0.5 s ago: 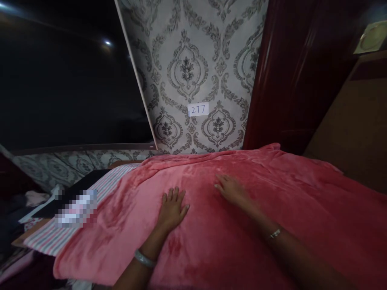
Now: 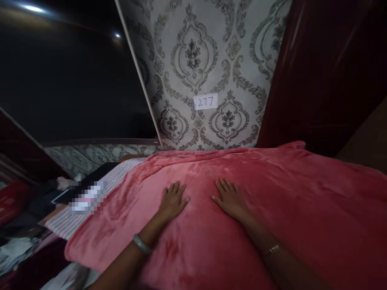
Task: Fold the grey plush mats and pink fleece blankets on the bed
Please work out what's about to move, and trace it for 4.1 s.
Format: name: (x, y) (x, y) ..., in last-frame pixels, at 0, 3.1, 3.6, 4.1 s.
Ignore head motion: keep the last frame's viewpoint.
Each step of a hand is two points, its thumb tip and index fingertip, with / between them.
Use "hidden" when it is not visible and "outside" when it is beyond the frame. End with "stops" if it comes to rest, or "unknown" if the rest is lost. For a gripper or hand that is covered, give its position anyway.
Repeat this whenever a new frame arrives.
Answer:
pink fleece blanket: (230, 213) (216, 184) (215, 185) (213, 190)
left hand: (188, 199)/(186, 186) (148, 149)/(148, 151) (152, 157)/(152, 157) unknown
right hand: (213, 195)/(216, 182) (219, 202)/(219, 188) (219, 202)/(220, 188) (216, 199)/(218, 186)

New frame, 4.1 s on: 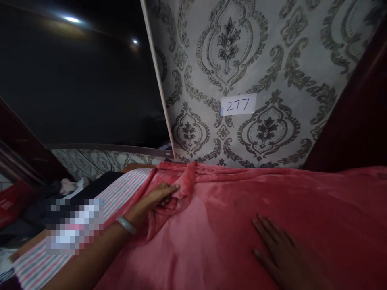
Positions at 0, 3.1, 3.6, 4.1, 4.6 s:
pink fleece blanket: (248, 230) (246, 221) (252, 248) (269, 281) outside
right hand: (256, 247)/(253, 223) (258, 250)/(255, 224) (256, 246)/(255, 220) (258, 250)/(253, 223) outside

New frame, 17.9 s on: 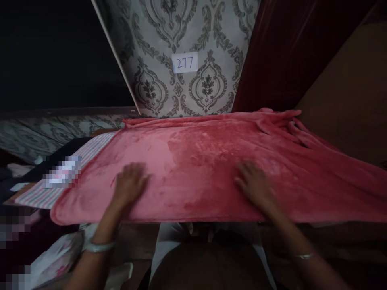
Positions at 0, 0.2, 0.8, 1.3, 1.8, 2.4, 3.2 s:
pink fleece blanket: (209, 168) (207, 168) (210, 167) (209, 168) (207, 169) (207, 162) (212, 160)
left hand: (159, 179)/(156, 166) (190, 198)/(192, 181) (202, 218)/(204, 208) (198, 219)/(204, 206) (197, 224)/(206, 218) (205, 198)/(213, 181) (200, 198)/(210, 185)
right hand: (236, 179)/(237, 166) (216, 191)/(211, 175) (222, 215)/(214, 201) (225, 203)/(222, 209) (230, 217)/(214, 206) (247, 185)/(249, 169) unknown

